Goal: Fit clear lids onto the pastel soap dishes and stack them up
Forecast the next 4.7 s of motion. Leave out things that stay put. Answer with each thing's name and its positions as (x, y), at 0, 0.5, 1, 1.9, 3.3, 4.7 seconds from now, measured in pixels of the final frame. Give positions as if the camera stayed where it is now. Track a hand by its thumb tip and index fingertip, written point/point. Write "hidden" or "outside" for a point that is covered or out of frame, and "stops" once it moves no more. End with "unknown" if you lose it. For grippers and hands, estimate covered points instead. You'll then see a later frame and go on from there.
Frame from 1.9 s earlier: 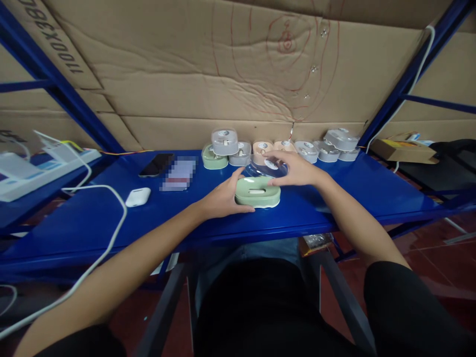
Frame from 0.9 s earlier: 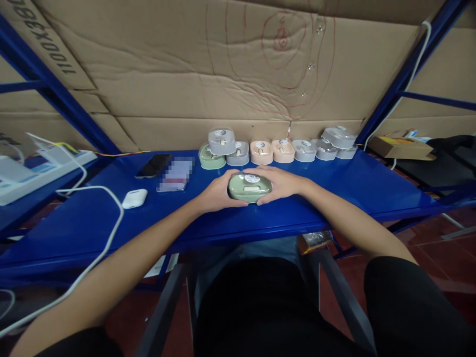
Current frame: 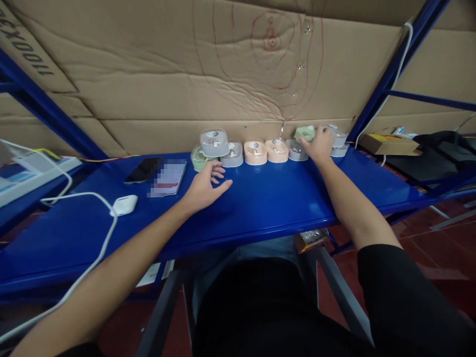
peach soap dish: (255, 153) (255, 153) (255, 153) (252, 176) (248, 189) (247, 187)
clear plastic lid: (255, 148) (255, 148) (255, 148) (251, 168) (267, 166) (269, 167)
left hand: (231, 182)/(224, 166) (233, 185)/(227, 171) (234, 186)/(229, 173) (237, 189)/(231, 171) (242, 203)/(249, 190) (242, 201)/(245, 187)
right hand: (301, 139)/(315, 130) (302, 140)/(313, 131) (255, 164)/(257, 147) (241, 174)/(251, 158) (260, 176)/(267, 165) (266, 183)/(267, 165)

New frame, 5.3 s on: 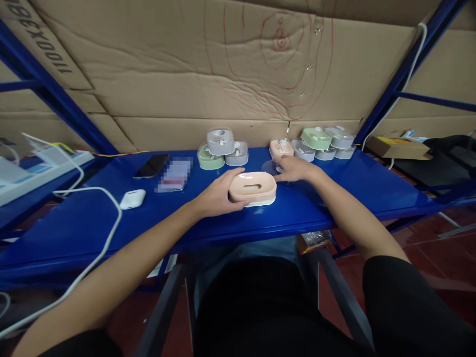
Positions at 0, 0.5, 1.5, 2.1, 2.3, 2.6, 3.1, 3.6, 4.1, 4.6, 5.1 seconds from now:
clear plastic lid: (272, 168) (272, 168) (260, 158) (255, 153) (255, 155) (253, 158) (251, 180) (249, 182) (246, 182) (246, 181) (246, 177)
left hand: (247, 202)/(245, 170) (248, 204)/(246, 170) (248, 206)/(244, 172) (250, 211)/(249, 175) (250, 213)/(249, 174) (251, 212)/(252, 179) (250, 203)/(240, 165) (250, 203)/(240, 167) (250, 201)/(243, 175) (250, 201)/(244, 174) (241, 196)/(241, 166)
right hand: (270, 181)/(272, 165) (271, 181)/(272, 165) (253, 171)/(261, 147) (251, 167)/(256, 140) (250, 169)/(253, 143) (248, 172)/(251, 146) (252, 197)/(241, 173) (248, 198)/(238, 175) (246, 200)/(236, 174) (247, 200)/(234, 173) (253, 195)/(241, 166)

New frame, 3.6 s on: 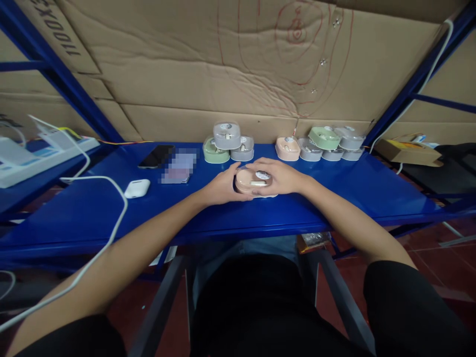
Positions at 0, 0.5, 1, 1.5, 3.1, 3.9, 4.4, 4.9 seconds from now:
green soap dish: (324, 138) (324, 138) (324, 138) (324, 138) (324, 138) (324, 138) (316, 138) (308, 138)
clear plastic lid: (325, 133) (325, 133) (325, 133) (325, 133) (325, 133) (325, 133) (317, 133) (309, 132)
peach soap dish: (254, 184) (251, 183) (251, 182) (251, 180) (297, 135) (301, 138) (292, 138) (283, 137)
clear plastic lid: (254, 178) (252, 178) (252, 177) (252, 173) (298, 130) (302, 132) (292, 131) (284, 131)
peach soap dish: (287, 149) (287, 149) (287, 149) (287, 149) (287, 149) (287, 149) (276, 148) (271, 148)
gray soap dish: (309, 151) (309, 151) (309, 151) (309, 151) (309, 151) (309, 151) (301, 152) (294, 154)
gray soap dish: (332, 155) (332, 155) (332, 155) (332, 155) (332, 155) (332, 155) (323, 155) (315, 155)
gray soap dish: (352, 154) (352, 154) (352, 154) (352, 154) (352, 154) (352, 154) (344, 154) (336, 154)
gray soap dish: (349, 138) (349, 138) (349, 138) (349, 138) (349, 138) (349, 138) (340, 138) (333, 138)
left hand: (254, 199)/(245, 163) (254, 198)/(248, 171) (254, 198)/(248, 170) (245, 193)/(246, 162) (239, 179)/(237, 166) stops
right hand: (252, 194)/(243, 170) (249, 196)/(241, 169) (250, 196)/(239, 169) (257, 192)/(247, 161) (288, 143)/(307, 134) (382, 129)/(372, 136) unknown

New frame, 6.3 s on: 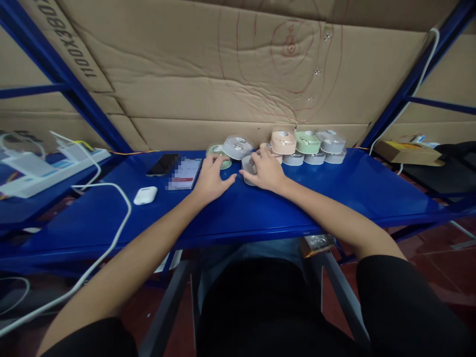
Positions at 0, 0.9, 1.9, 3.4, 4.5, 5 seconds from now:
gray soap dish: (251, 172) (251, 188) (241, 171) (260, 191) (254, 182) (329, 118)
clear plastic lid: (251, 166) (251, 182) (284, 173) (283, 171) (255, 175) (330, 113)
left hand: (233, 174)/(230, 160) (251, 205)/(250, 170) (240, 182)/(238, 177) (255, 209)/(253, 175) (248, 194)/(242, 164) (243, 180)/(237, 161)
right hand: (240, 171)/(249, 163) (249, 200)/(240, 171) (283, 185)/(279, 166) (279, 182)/(275, 162) (259, 199)/(248, 166) (321, 126)/(344, 113)

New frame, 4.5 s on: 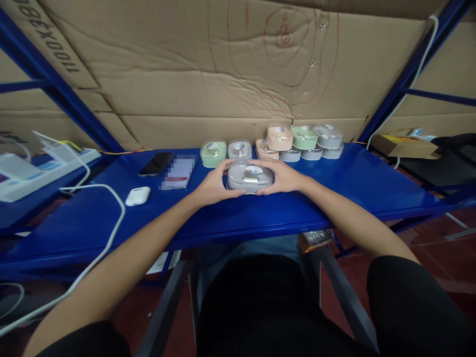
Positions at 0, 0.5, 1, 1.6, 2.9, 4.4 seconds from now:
gray soap dish: (250, 179) (326, 113) (318, 121) (324, 123) stops
clear plastic lid: (251, 173) (327, 108) (318, 117) (325, 117) stops
gray soap dish: (239, 152) (239, 152) (239, 152) (244, 168) (249, 173) (254, 187)
clear plastic lid: (239, 148) (239, 148) (239, 148) (244, 162) (281, 161) (264, 167)
left hand: (244, 192)/(238, 162) (239, 178)/(232, 159) (240, 179)/(234, 161) (235, 175)/(227, 162) (243, 183)/(245, 179) (252, 204)/(242, 163)
right hand: (256, 197)/(244, 164) (318, 122)/(341, 107) (310, 119)/(332, 102) (235, 173)/(240, 163) (275, 168)/(273, 160) (265, 185)/(255, 158)

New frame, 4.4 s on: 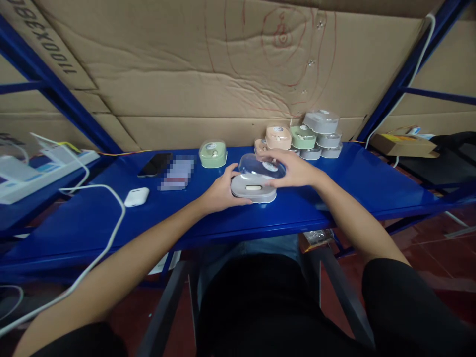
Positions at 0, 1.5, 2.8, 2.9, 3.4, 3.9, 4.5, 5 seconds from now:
gray soap dish: (253, 187) (286, 116) (291, 123) stops
clear plastic lid: (262, 167) (286, 111) (291, 117) stops
green soap dish: (213, 155) (213, 155) (244, 180) (245, 183) (248, 185) (239, 162) (224, 168) (252, 184)
clear plastic lid: (213, 149) (213, 149) (244, 174) (246, 177) (259, 158) (275, 160) (276, 167) (278, 167)
left hand: (251, 204)/(241, 164) (237, 178)/(231, 161) (235, 177)/(224, 154) (241, 195)/(234, 159) (245, 201)/(244, 167) (234, 175)/(234, 168) (230, 179)/(222, 173) (246, 200)/(246, 188)
right hand: (264, 185)/(254, 158) (278, 112)/(292, 106) (245, 193)/(239, 170) (254, 197)/(236, 175) (255, 173)/(254, 155) (268, 165)/(272, 161) (271, 181)/(275, 164) (272, 180)/(275, 165)

